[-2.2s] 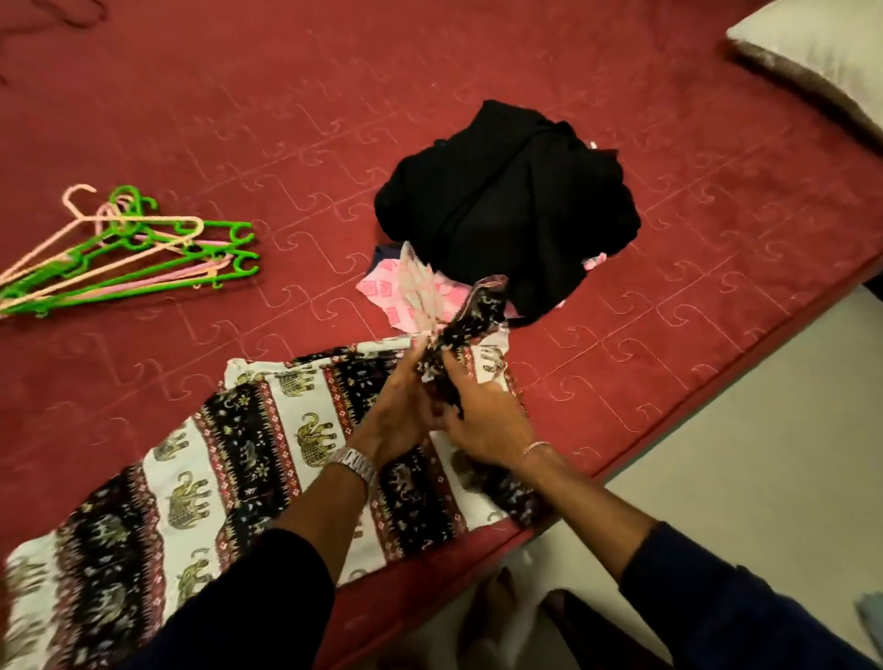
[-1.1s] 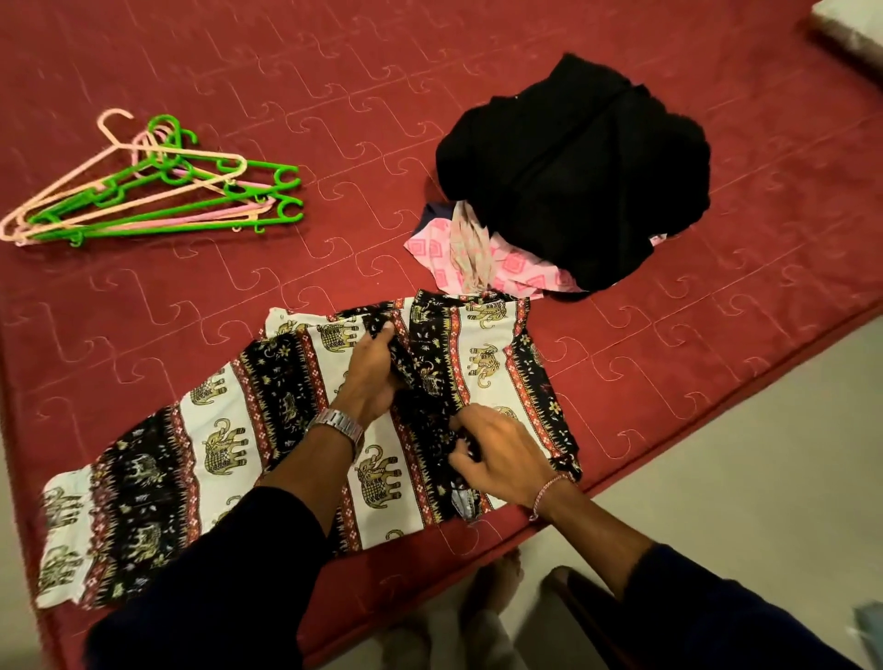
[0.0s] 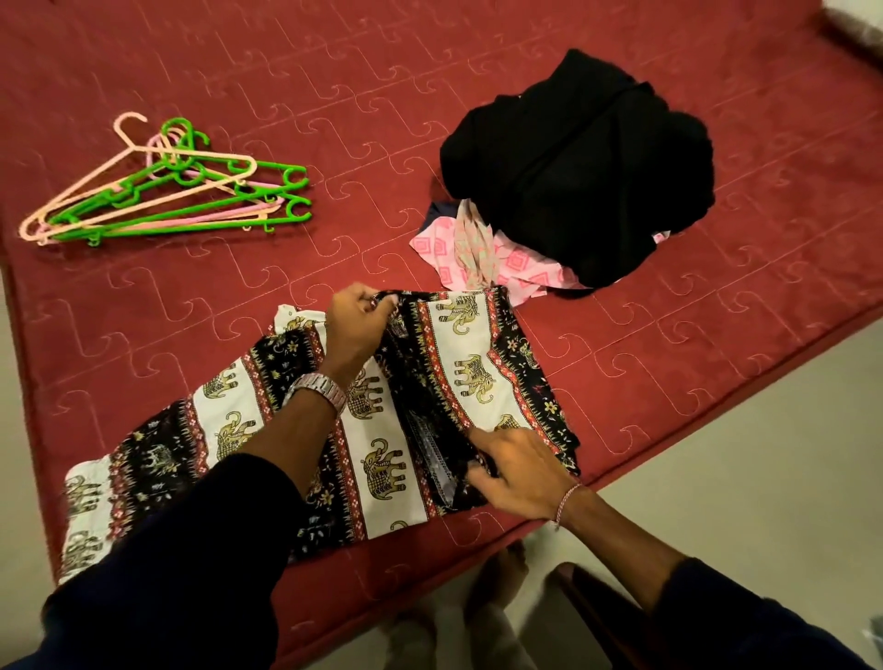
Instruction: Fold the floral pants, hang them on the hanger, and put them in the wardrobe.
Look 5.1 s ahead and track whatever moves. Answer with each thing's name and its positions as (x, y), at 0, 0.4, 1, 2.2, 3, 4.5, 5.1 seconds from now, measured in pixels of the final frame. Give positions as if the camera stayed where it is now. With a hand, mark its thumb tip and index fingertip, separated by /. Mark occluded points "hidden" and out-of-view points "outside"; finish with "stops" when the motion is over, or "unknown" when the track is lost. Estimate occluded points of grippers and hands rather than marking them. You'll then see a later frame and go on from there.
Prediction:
elephant-print patterned pants: (338, 435) (318, 424) (316, 425) (305, 403) (403, 433) (323, 441) (329, 433)
left hand: (389, 299)/(380, 309) (371, 329)/(343, 334) (394, 367)/(385, 373) (524, 308)/(499, 299) (521, 271)/(508, 253) (268, 383)/(295, 393) (159, 449)/(189, 443)
right hand: (471, 460)/(487, 468) (457, 420)/(472, 428) (505, 342)/(508, 350) (550, 410)/(553, 407) (556, 441)/(572, 424) (256, 466)/(264, 376) (155, 398)/(152, 373)

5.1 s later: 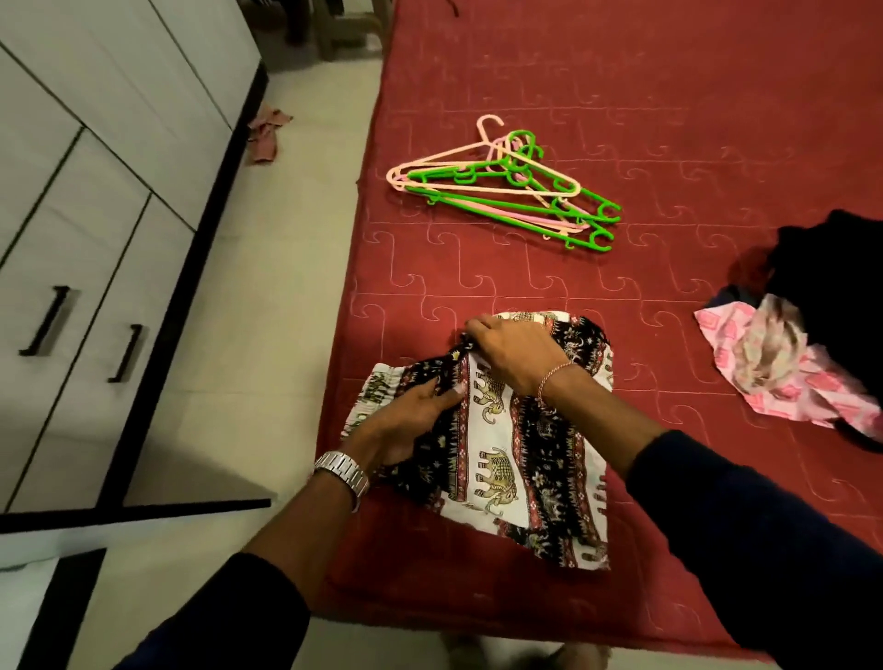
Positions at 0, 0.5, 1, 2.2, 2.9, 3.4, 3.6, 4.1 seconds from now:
elephant-print patterned pants: (497, 435) (482, 446) (481, 455) (464, 452) (464, 452) (464, 452) (464, 452) (459, 438)
peach plastic hanger: (484, 167) (484, 167) (484, 167) (484, 171) (472, 215) (485, 313) (475, 343) (467, 380)
left hand: (467, 389)/(474, 394) (383, 455)/(388, 439) (364, 430)/(351, 458) (482, 226)/(480, 227) (452, 220)/(458, 223) (437, 304)/(453, 306) (426, 335)/(430, 341) (362, 390)/(355, 389)
right hand: (472, 347)/(472, 326) (393, 358)/(391, 330) (413, 362)/(392, 323) (526, 194)/(519, 187) (490, 269)/(486, 258) (522, 269)/(523, 266) (512, 298)/(506, 288) (488, 338)/(490, 324)

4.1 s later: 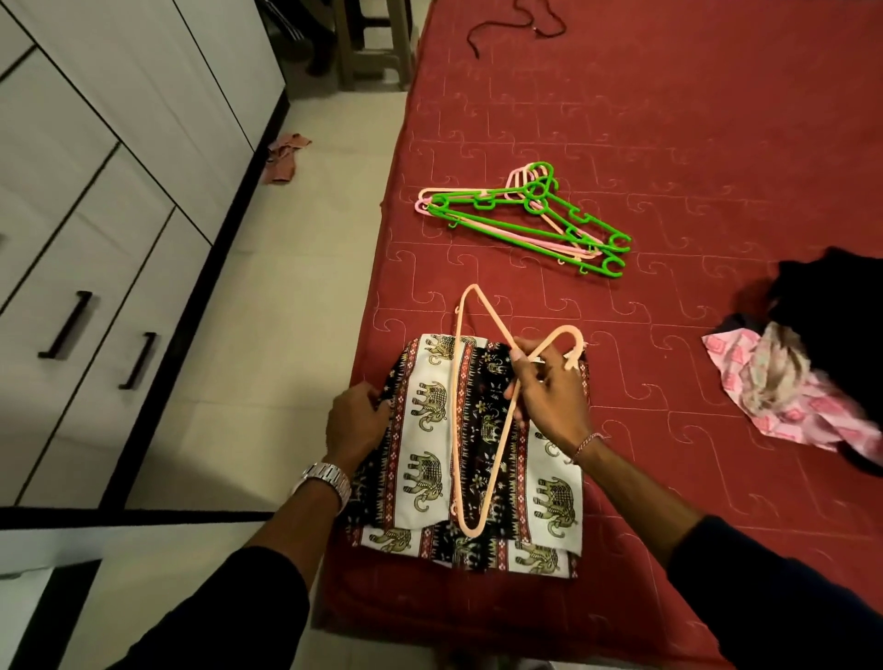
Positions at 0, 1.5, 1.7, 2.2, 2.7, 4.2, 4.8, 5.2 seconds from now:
elephant-print patterned pants: (469, 456) (487, 441) (491, 449) (547, 461) (583, 469) (633, 473) (633, 475) (579, 455)
peach plastic hanger: (490, 394) outside outside (632, 443) (573, 448) (498, 450) (472, 418) (452, 404)
left hand: (387, 401)/(380, 399) (832, 492)/(841, 480) (806, 489)/(814, 468) (467, 412)/(447, 410) (416, 418)/(413, 431) (408, 428)/(496, 431) (445, 387)/(461, 401) (427, 370)/(440, 384)
right hand: (517, 353)/(517, 340) outside outside (684, 393)/(670, 380) (596, 409)/(595, 399) (591, 438)/(613, 448) (648, 445)/(669, 435) (704, 460)/(707, 457)

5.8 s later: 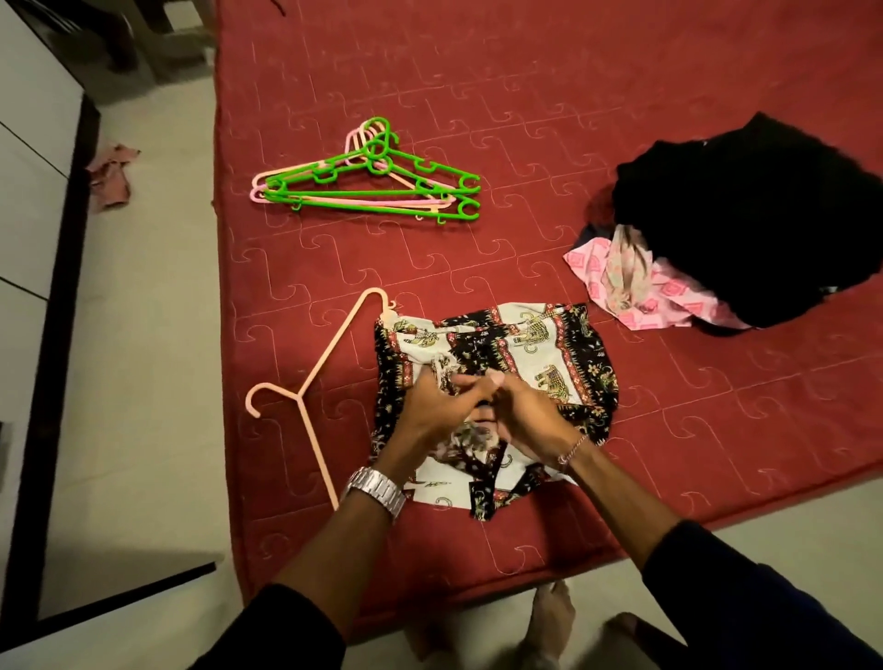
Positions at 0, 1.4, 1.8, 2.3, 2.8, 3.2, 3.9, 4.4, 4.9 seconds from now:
elephant-print patterned pants: (497, 401) (575, 405) (577, 417) (582, 424) (594, 421) (612, 419) (609, 423) (619, 426) (624, 426)
peach plastic hanger: (335, 407) (335, 407) (335, 407) (335, 407) (335, 407) (335, 407) (399, 412) (415, 410) (411, 410)
left hand: (493, 368)/(458, 374) (559, 357)/(560, 356) (567, 371)/(549, 369) (579, 376)/(560, 371) (595, 372)/(565, 362) (573, 356)/(591, 369) (451, 386)/(413, 381) (452, 387)/(419, 376) (414, 401)/(408, 418)
right hand: (489, 374)/(459, 389) (671, 395)/(676, 381) (701, 451)/(708, 446) (707, 369)/(723, 379) (644, 357)/(647, 319) (588, 370)/(603, 376) (708, 370)/(741, 380) (729, 387)/(777, 397) (774, 398)/(782, 396)

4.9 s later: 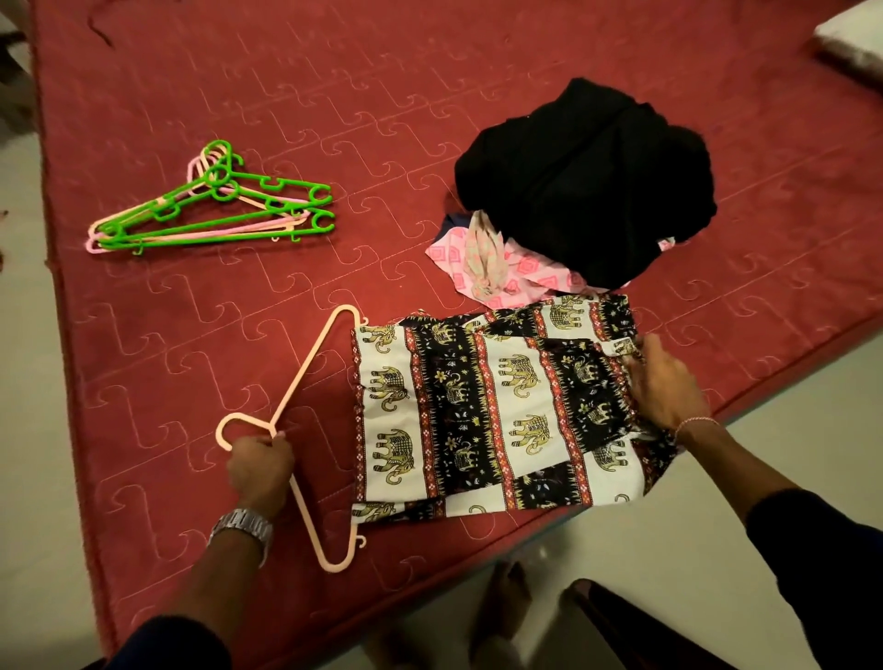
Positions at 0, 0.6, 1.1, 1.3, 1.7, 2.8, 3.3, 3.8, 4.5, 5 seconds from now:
elephant-print patterned pants: (504, 412) (488, 416) (361, 461) (225, 586) hidden hidden hidden hidden hidden hidden
peach plastic hanger: (313, 435) (309, 397) (119, 372) outside hidden hidden hidden hidden hidden hidden
left hand: (281, 434)/(280, 452) (258, 387)/(271, 384) (3, 362)/(34, 338) outside unknown
right hand: (626, 357)/(636, 353) (415, 329)/(420, 287) (196, 230)/(231, 201) outside/(19, 219) unknown

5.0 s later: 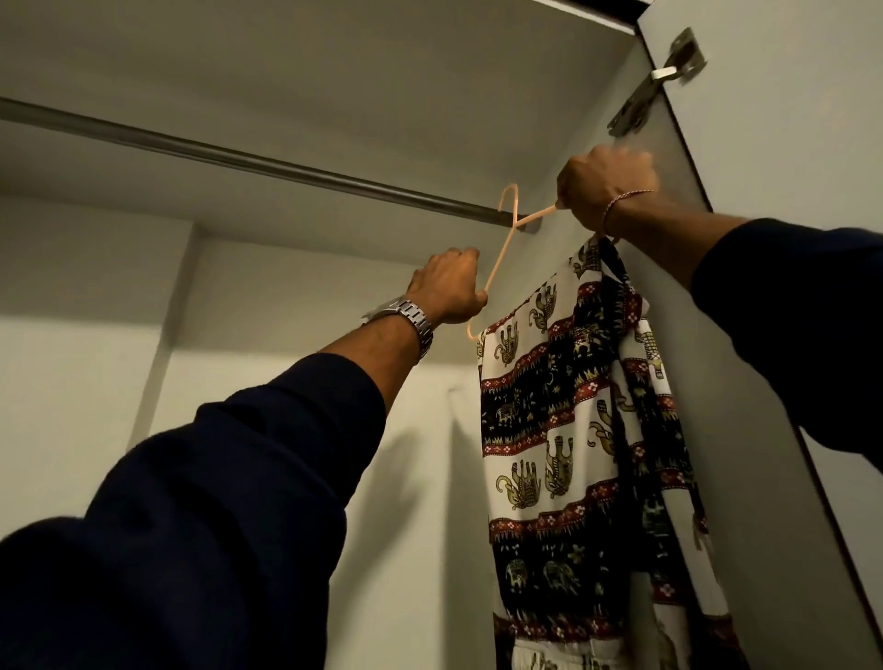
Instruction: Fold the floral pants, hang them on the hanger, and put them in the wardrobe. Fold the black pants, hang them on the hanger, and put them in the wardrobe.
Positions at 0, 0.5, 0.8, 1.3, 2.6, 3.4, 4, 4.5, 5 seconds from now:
elephant-print patterned pants: (586, 463) (592, 428) (594, 438) (557, 485) (548, 529) hidden hidden hidden hidden
peach plastic hanger: (524, 258) (528, 262) (534, 275) (535, 287) (523, 247) hidden hidden hidden hidden
left hand: (485, 292)/(474, 255) (494, 289)/(482, 256) (510, 298)/(497, 264) (521, 330)/(507, 288) unknown
right hand: (560, 200)/(571, 191) (559, 209)/(567, 200) (562, 226)/(567, 213) (567, 241)/(572, 224) unknown

